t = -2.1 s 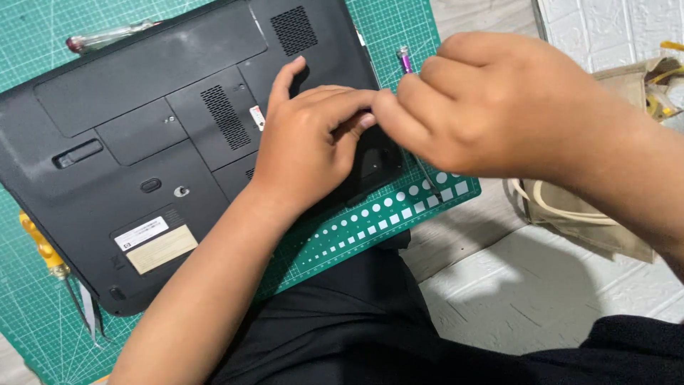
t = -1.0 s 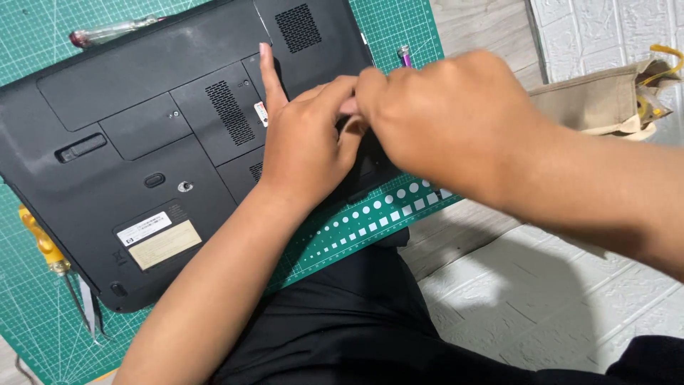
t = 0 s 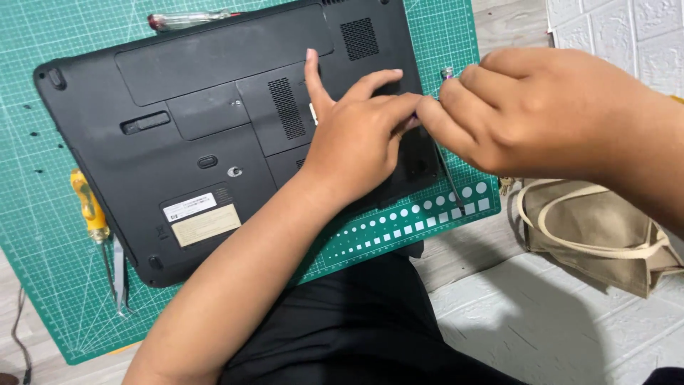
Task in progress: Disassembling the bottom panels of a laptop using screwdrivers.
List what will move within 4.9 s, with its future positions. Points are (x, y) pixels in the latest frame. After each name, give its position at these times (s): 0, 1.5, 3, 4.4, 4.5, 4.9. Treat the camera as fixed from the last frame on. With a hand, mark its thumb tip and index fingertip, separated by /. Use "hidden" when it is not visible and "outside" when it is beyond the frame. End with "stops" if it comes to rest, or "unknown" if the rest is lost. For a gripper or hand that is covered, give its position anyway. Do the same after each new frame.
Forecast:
yellow-handled screwdriver: (95, 219) hidden (139, 218) (477, 79) (474, 81) (457, 84)
small blue-handled screwdriver: (415, 114) (218, 135) stops
left hand: (407, 116)/(420, 106) (120, 154)/(106, 129) (161, 247)/(162, 224) (382, 155)/(384, 97) (382, 155)/(384, 97) (379, 156)/(378, 99)
right hand: (454, 83)/(448, 85) (286, 253)/(273, 235) (173, 243)/(89, 188) (449, 86)/(512, 61) (445, 92)/(506, 65) (457, 88)/(491, 60)

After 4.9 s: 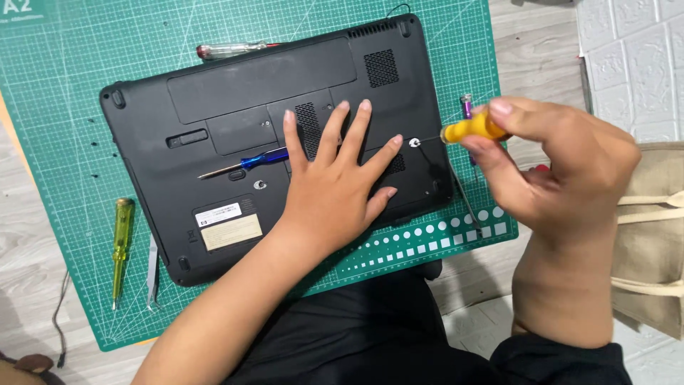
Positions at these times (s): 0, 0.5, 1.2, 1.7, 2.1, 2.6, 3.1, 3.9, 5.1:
yellow-handled screwdriver: (466, 130) (456, 124) (476, 136) (477, 145) (479, 141) (467, 138) (485, 153) (475, 129) (477, 140)
left hand: (392, 187)/(394, 135) (438, 138)/(451, 125) (458, 149)/(476, 118) (467, 157)/(477, 133) (458, 155)/(470, 133) (444, 149)/(458, 145) (458, 163)/(471, 144) (462, 148)/(471, 109) (444, 145)/(471, 133)
right hand: (468, 131)/(499, 109) (502, 142)/(475, 100) (483, 149)/(495, 115) (503, 146)/(500, 145) (501, 162)/(511, 120) (482, 160)/(495, 114) (477, 154)/(504, 113) (514, 123)/(494, 99) (527, 140)/(499, 119)

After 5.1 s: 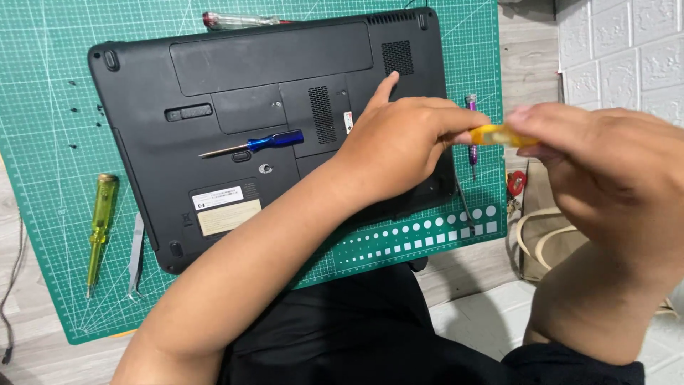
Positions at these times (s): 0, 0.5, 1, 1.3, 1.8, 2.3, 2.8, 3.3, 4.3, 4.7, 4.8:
yellow-handled screwdriver: (494, 136) (500, 138) (500, 128) (487, 134) (502, 148) (505, 147) (496, 134) (480, 134) (451, 134) (443, 137) (440, 138)
left hand: (458, 138)/(485, 129) (458, 141)/(483, 126) (473, 139)/(485, 115) (453, 141)/(484, 132) (450, 150)/(484, 132) (464, 156)/(468, 142) (416, 106)/(446, 68) (418, 110)/(422, 80) (383, 119)/(395, 53) (384, 107)/(398, 43) (381, 108)/(401, 43)
right hand: (544, 139)/(524, 115) (480, 145)/(557, 150) (539, 114)/(538, 100) (513, 114)/(561, 155) (509, 151)/(486, 129) (517, 146)/(548, 172) (512, 136)/(506, 124) (506, 132)/(472, 123) (488, 118)/(466, 118) (472, 122)/(490, 138) (480, 116)/(505, 141)

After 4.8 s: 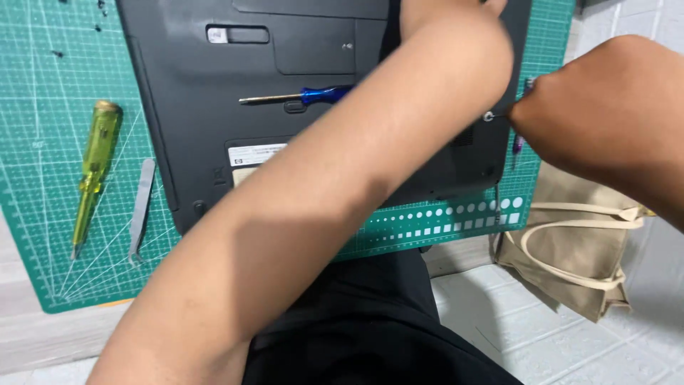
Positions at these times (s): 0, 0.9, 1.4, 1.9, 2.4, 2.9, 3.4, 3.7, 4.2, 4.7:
yellow-handled screwdriver: (504, 117) (496, 110) (500, 100) (494, 101) (598, 271) (558, 310) (592, 310) (640, 310) (659, 267) outside
left hand: (434, 66)/outside (363, 103)/(387, 45) (417, 94)/outside (404, 108)/outside (365, 224)/(400, 190) (348, 218)/(385, 187) (350, 222)/(378, 199) (357, 226)/(371, 207) (433, 205)/(468, 176) (428, 206)/(469, 176)
right hand: (562, 99)/(585, 133) (545, 119)/(521, 96) (559, 99)/(534, 84) (550, 112)/(522, 86) (632, 261)/(616, 266) (533, 316)/(560, 286) (580, 312)/(644, 301) (632, 291)/(596, 276) outside/(639, 245) outside

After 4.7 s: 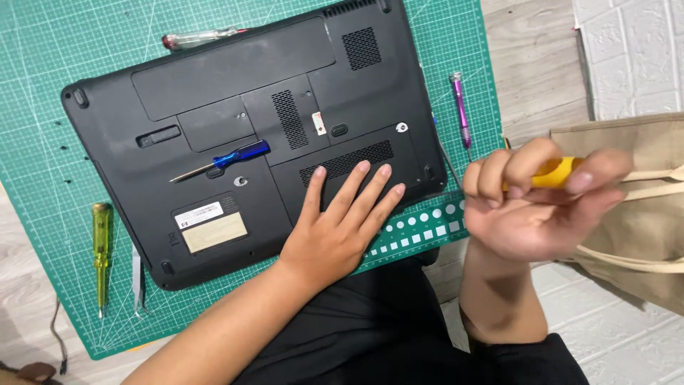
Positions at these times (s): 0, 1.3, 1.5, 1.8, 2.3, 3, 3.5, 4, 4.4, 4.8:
yellow-handled screwdriver: (547, 175) (416, 177) (425, 184) (492, 189) (480, 194) (481, 204) (465, 194) (458, 189) (463, 184) (486, 186)
left hand: (376, 213)/(398, 179) (373, 211)/(397, 178) (401, 217)/(406, 167) (481, 206)/(483, 177) (458, 212)/(458, 186) (449, 204)/(470, 186) (445, 202)/(464, 191) (428, 202)/(453, 191) (439, 205)/(454, 179) (458, 216)/(462, 180)
right hand: (613, 190)/(570, 188) (476, 201)/(450, 195) (424, 210)/(425, 205) (469, 183)/(522, 198) (457, 195)/(517, 190) (486, 232)/(502, 186) (481, 236)/(464, 193) (471, 205)/(460, 175) (469, 187)/(507, 177) (504, 191)/(521, 177)

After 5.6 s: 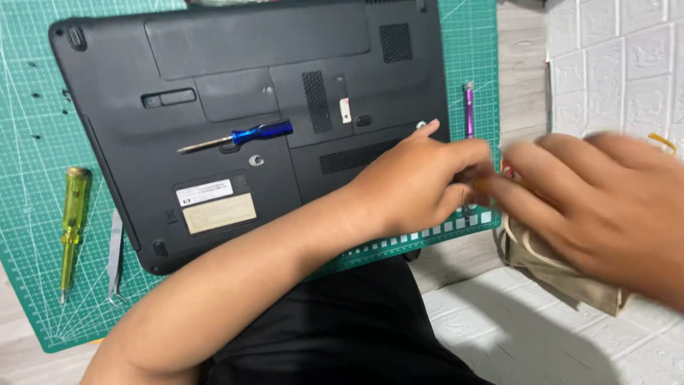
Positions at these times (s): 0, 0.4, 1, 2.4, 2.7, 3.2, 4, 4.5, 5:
yellow-handled screwdriver: (483, 187) (511, 189) (500, 200) (501, 189) (503, 197) (503, 209) (517, 224) (526, 234) (514, 230)
left hand: (463, 189)/(477, 181) (486, 189)/(487, 169) (469, 191)/(476, 172) (474, 201)/(477, 168) (468, 199)/(475, 183) (473, 221)/(485, 183) (525, 264)/(545, 235) (528, 268)/(554, 246) (527, 271)/(541, 246)
right hand: (514, 198)/(499, 164) (514, 187)/(544, 184) (503, 214)/(518, 176) (514, 199)/(509, 164) (499, 199)/(500, 178) (481, 209)/(508, 190) (471, 215)/(478, 198) (476, 217)/(500, 204) (461, 226)/(474, 194)

